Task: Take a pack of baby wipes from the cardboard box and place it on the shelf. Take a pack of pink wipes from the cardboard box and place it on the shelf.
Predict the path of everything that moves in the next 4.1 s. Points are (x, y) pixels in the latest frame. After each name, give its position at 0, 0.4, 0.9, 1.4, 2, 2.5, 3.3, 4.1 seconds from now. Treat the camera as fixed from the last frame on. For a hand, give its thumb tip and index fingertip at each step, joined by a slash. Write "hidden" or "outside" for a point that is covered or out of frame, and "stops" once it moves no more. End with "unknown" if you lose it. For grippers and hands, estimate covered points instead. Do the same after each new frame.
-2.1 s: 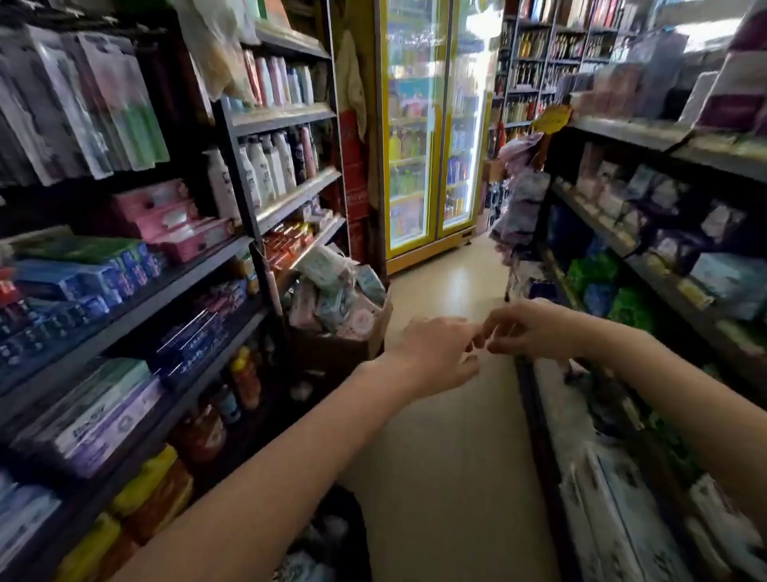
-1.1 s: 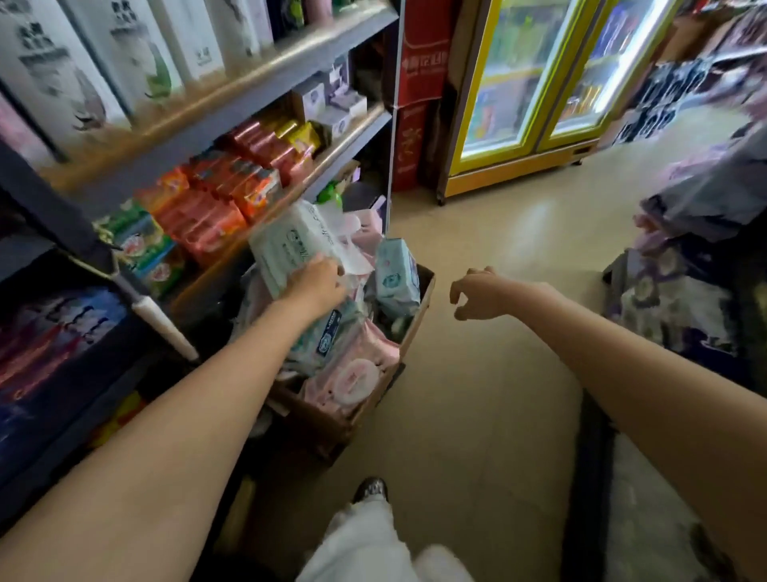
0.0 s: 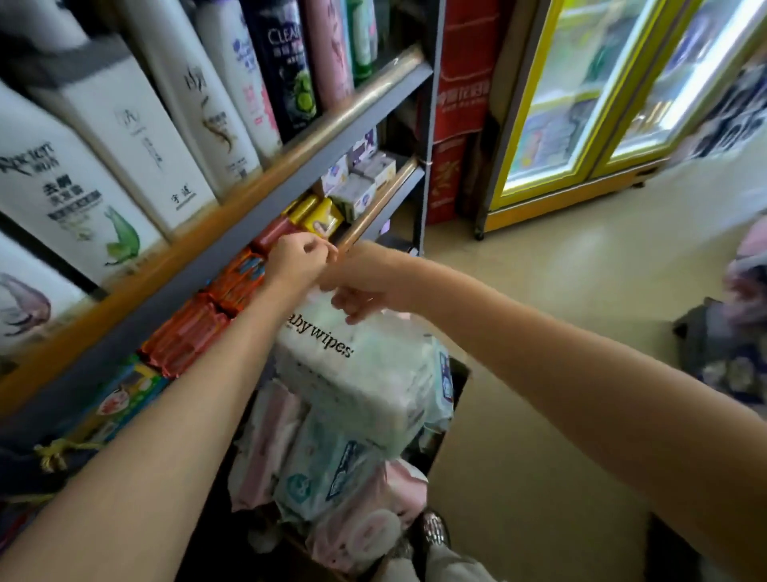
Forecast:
large white baby wipes bag: (357, 366) outside hidden hidden hidden hidden hidden hidden
left hand: (320, 247)/(339, 254) outside unknown
right hand: (329, 291)/(330, 290) outside unknown

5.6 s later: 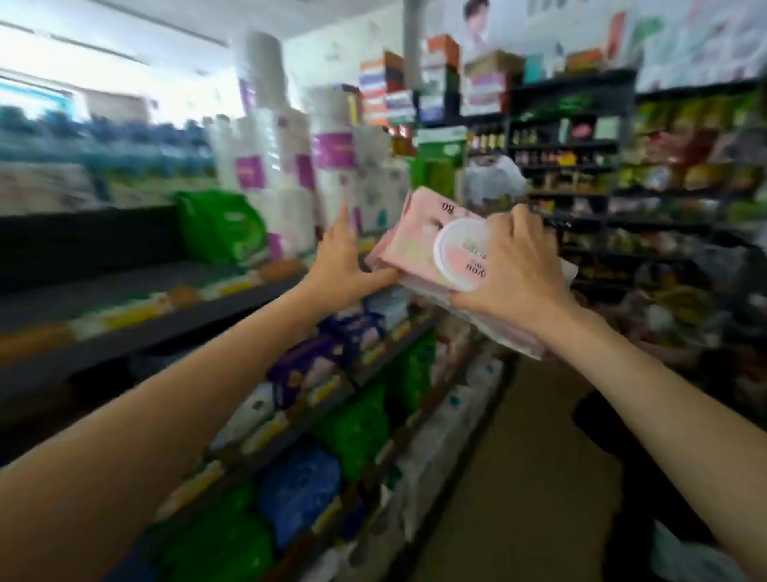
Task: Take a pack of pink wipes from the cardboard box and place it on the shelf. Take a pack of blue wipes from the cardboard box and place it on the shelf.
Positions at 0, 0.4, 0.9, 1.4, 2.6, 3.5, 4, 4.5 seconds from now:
pink wipes pack with white lid: (461, 262) outside outside (25, 281) outside stops
left hand: (408, 269)/(360, 209) (24, 102)/(11, 96) (22, 219)/outside outside outside outside outside outside
right hand: (439, 294)/(486, 229) outside/(19, 10) (66, 219)/(86, 199) (51, 273)/(10, 232) outside outside outside outside

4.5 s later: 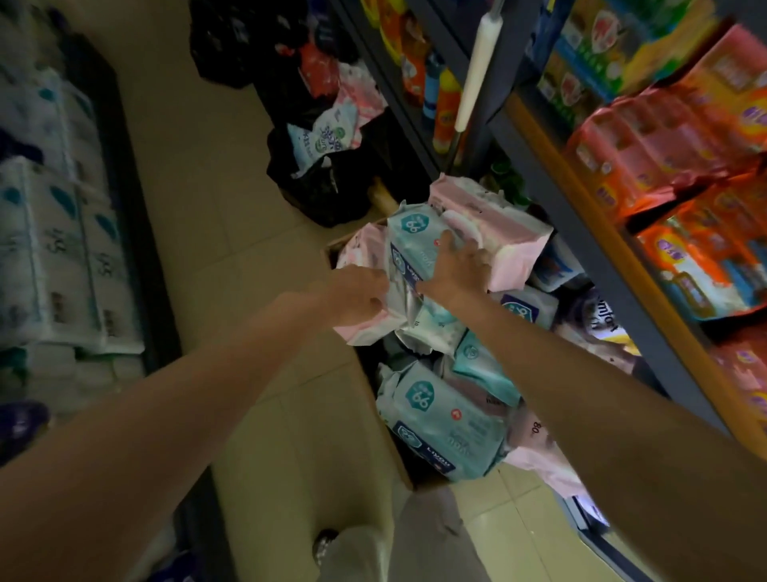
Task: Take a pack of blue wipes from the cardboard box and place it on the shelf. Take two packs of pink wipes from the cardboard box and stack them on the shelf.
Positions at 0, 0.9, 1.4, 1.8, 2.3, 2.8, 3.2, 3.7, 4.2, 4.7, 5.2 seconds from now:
pink wipes pack with white lid: (366, 286) (366, 286) (366, 286) (366, 286) (366, 286) (366, 286) (366, 286) (366, 286) (364, 284) (372, 310) (366, 319)

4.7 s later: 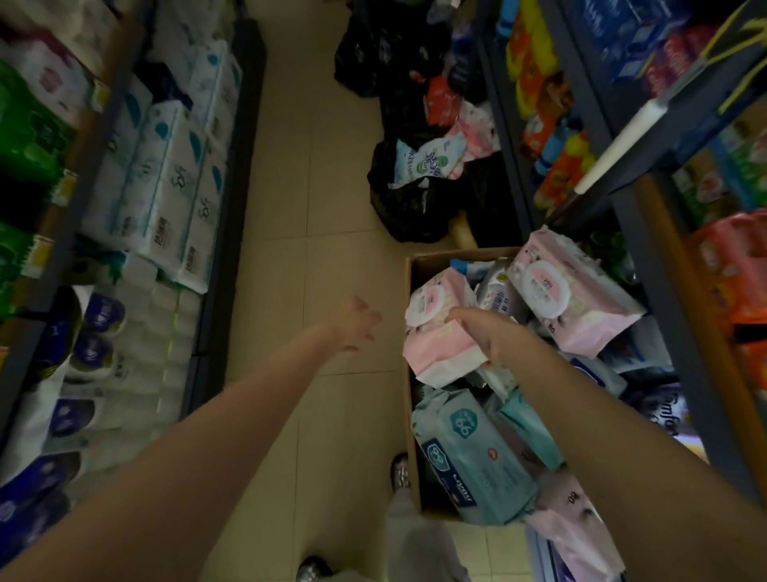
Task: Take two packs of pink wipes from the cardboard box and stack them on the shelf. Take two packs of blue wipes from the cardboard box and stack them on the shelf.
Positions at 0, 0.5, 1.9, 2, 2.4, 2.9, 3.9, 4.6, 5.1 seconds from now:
left hand: (381, 319)/(370, 310) (381, 363)/(389, 368) unknown
right hand: (437, 312)/(452, 323) (397, 356)/(463, 333) unknown

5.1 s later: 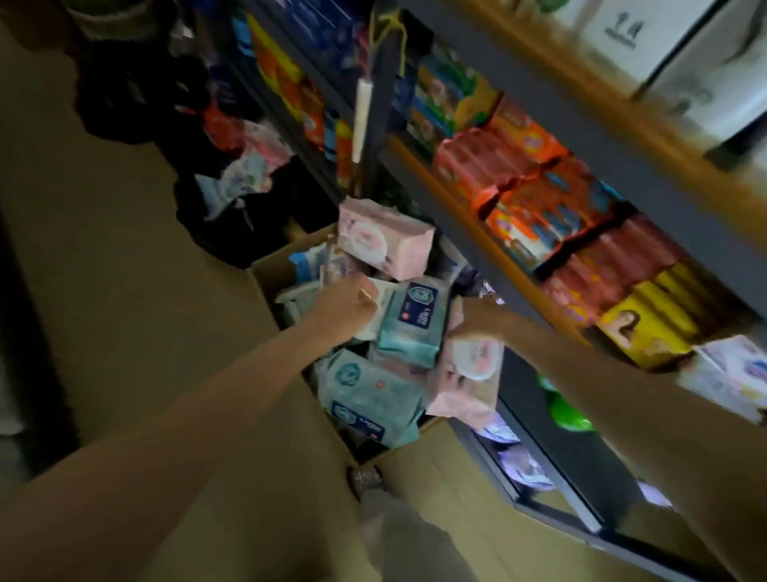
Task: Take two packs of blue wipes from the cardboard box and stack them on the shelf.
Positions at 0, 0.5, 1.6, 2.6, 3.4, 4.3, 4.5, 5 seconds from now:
left hand: (370, 302)/(373, 296) (416, 352)/(413, 335) unknown
right hand: (446, 338)/(460, 327) (436, 359)/(492, 323) unknown

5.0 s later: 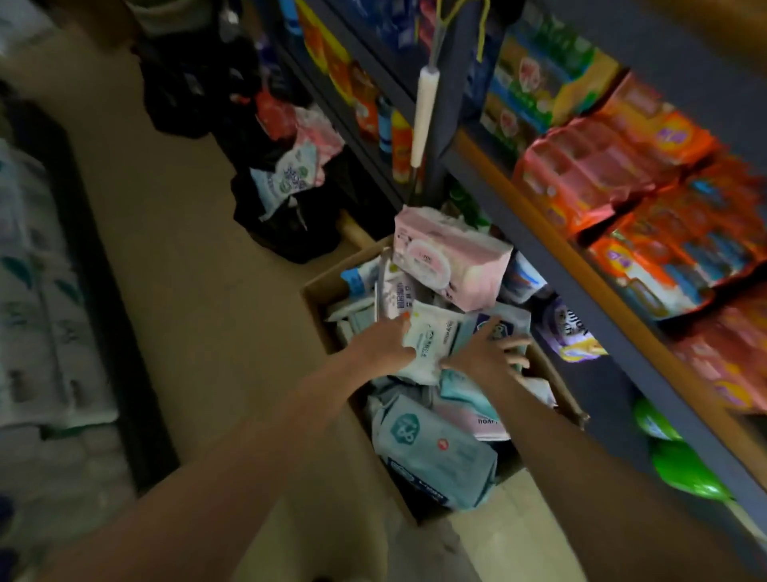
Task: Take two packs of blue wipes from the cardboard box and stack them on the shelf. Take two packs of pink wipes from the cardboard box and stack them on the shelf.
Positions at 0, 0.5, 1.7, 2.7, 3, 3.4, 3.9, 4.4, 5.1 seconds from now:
blue Liyou wipes pack: (485, 358) (515, 386) hidden hidden hidden hidden hidden hidden hidden
right hand: (439, 360)/(505, 320) (462, 369)/(488, 347) unknown

